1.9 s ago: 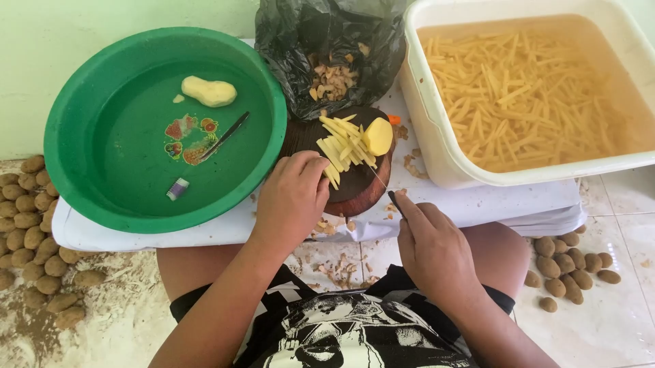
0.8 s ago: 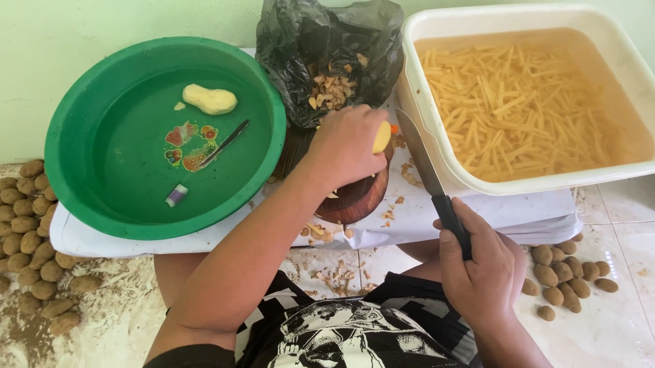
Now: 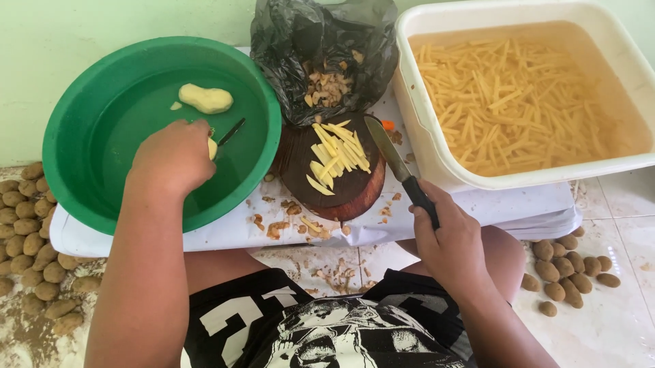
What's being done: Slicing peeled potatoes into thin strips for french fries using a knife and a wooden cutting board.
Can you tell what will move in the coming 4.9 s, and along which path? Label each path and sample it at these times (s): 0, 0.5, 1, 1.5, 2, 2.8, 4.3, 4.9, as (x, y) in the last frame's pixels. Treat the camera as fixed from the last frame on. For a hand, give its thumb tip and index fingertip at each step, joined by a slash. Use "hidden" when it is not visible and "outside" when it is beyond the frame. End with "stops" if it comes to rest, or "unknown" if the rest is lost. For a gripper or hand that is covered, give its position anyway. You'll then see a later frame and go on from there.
black-handled kitchen knife: (402, 174) (386, 176) (363, 186) (376, 182) (367, 187) (362, 188) (561, 119) (391, 193)
peeled potato half: (208, 148) (217, 172) stops
left hand: (199, 167)/(202, 141) (300, 186)/(307, 162) (321, 186)/(324, 134) (324, 186)/(335, 150) (323, 181)/(333, 151) (324, 179)/(337, 149) (463, 101)/(476, 94) (323, 195)/(321, 169)
right hand: (423, 210)/(422, 183) (410, 199)/(401, 181) (383, 218)/(374, 193) (397, 212)/(391, 187) (394, 211)/(383, 189) (389, 212)/(377, 189) (593, 172)/(589, 140) (419, 226)/(411, 204)

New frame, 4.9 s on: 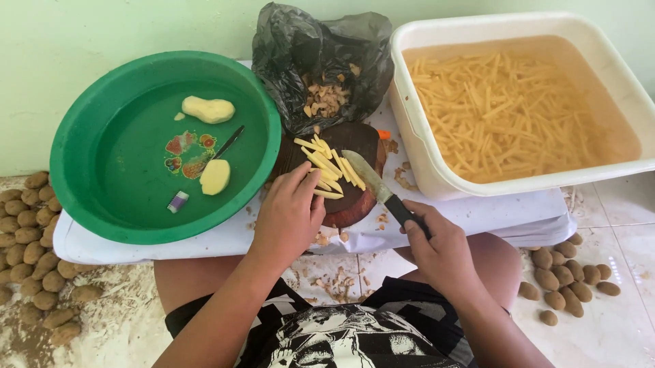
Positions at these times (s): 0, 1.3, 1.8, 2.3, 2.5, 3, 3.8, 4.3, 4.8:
black-handled kitchen knife: (385, 195) (469, 159) (543, 143) (546, 141) (537, 141) (396, 177) (361, 176) (376, 171) (382, 173)
bunch of cut potato strips: (329, 167) (442, 106) (530, 101) (317, 157) (317, 157) (334, 188) (318, 171) (320, 169) (325, 172)
left hand: (318, 198)/(317, 172) (425, 132)/(446, 111) (487, 120)/(517, 103) (470, 124)/(478, 121) (397, 124)/(417, 103) (333, 157)/(324, 136) (319, 196)/(305, 163) (337, 185)/(313, 156) (344, 188)/(317, 154)
right hand: (412, 228)/(404, 206) (503, 206)/(496, 176) (571, 186)/(573, 160) (574, 186)/(577, 160) (553, 197)/(570, 169) (422, 222)/(423, 193) (390, 189)/(379, 176) (408, 197)/(401, 180) (413, 198)/(407, 181)

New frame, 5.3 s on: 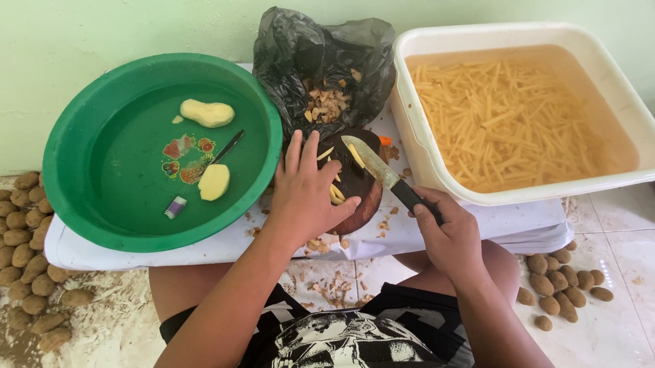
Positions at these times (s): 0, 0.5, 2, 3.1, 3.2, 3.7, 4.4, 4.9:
black-handled kitchen knife: (390, 180) (392, 181) (372, 181) (353, 199) (352, 199) (361, 199) (519, 155) (531, 149)
bunch of cut potato strips: (333, 182) (333, 182) (320, 178) (318, 180) (319, 180) (330, 174) (502, 114) (503, 119)
left hand: (355, 202)/(334, 169) (347, 197)/(340, 137) (320, 200)/(302, 173) (323, 201)/(308, 184) (323, 197)/(310, 180) (331, 192)/(322, 175) (485, 126)/(488, 112) (484, 129)/(500, 123)
right hand: (422, 209)/(416, 191) (426, 210)/(419, 193) (404, 206)/(397, 189) (386, 220)/(377, 206) (383, 221)/(374, 208) (395, 223)/(386, 207) (543, 205)/(554, 178) (556, 194)/(563, 170)

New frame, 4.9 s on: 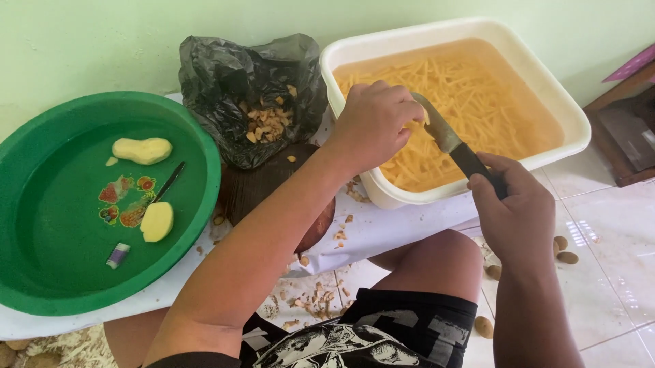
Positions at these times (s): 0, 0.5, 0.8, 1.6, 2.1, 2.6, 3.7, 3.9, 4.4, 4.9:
black-handled kitchen knife: (451, 143) (466, 136) (433, 150) (492, 105) (397, 94) (403, 92) (407, 92) (409, 90) (406, 95) (413, 91)
peeled potato half: (157, 222) (157, 222) (157, 222) (160, 213) (163, 208) (144, 193) (147, 141) (118, 145) (100, 125) (234, 174)
whole peeled peanut-shaped potato: (142, 150) (142, 150) (142, 150) (142, 150) (142, 150) (142, 150) (147, 144) (135, 147) (102, 151) (102, 151)
left hand: (405, 130)/(417, 123) (391, 116)/(391, 116) (356, 106)/(370, 98) (165, 208)/(169, 210) (150, 224)/(152, 209) (137, 210)/(144, 189) (142, 159)/(144, 141) (118, 163)/(119, 146) (91, 143)/(92, 120) (239, 187)/(233, 160)
right hand: (479, 184)/(483, 159) (500, 174)/(503, 148) (473, 164)/(460, 148) (542, 138)/(538, 109) (435, 126)/(434, 104) (439, 124)/(437, 103) stops

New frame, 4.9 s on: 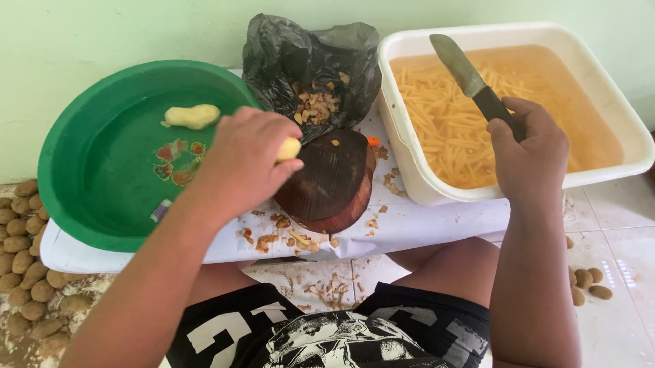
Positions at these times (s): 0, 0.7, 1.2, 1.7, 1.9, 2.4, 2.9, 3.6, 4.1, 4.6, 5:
black-handled kitchen knife: (477, 89) (492, 75) (345, 185) (333, 187) (333, 188) (329, 191) (335, 184) (330, 188) (328, 188) (324, 198) (325, 191)
peeled potato half: (287, 149) (313, 178) (311, 176) (311, 174) (311, 175) (310, 168) stops
left hand: (293, 161)/(293, 134) (317, 200)/(314, 167) (308, 190)/(305, 170) (307, 188)/(305, 169) (307, 189)/(306, 169) (306, 186)/(305, 165) (306, 187)/(303, 167) stops
right hand: (496, 128)/(504, 103) (504, 129)/(513, 99) (363, 231)/(360, 191) (355, 235)/(349, 198) (358, 233)/(349, 199) (353, 248)/(345, 207) (355, 237)/(352, 198) (352, 238)/(348, 203) (351, 241)/(347, 204) (348, 252)/(343, 212) (346, 239)/(343, 202)

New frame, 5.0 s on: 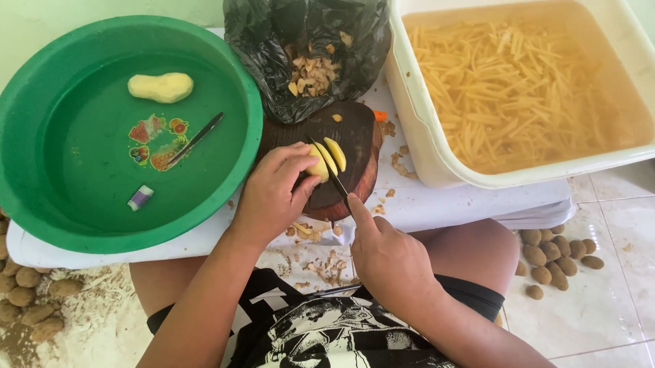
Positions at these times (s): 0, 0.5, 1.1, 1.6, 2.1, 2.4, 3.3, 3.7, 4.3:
right hand: (361, 237)/(358, 197) (368, 236)/(365, 198) (365, 242)/(361, 203) (362, 246)/(359, 205) (359, 248)/(356, 204) (367, 246)/(364, 204) (357, 245)/(356, 202) (354, 254)/(350, 206) (363, 245)/(361, 201)

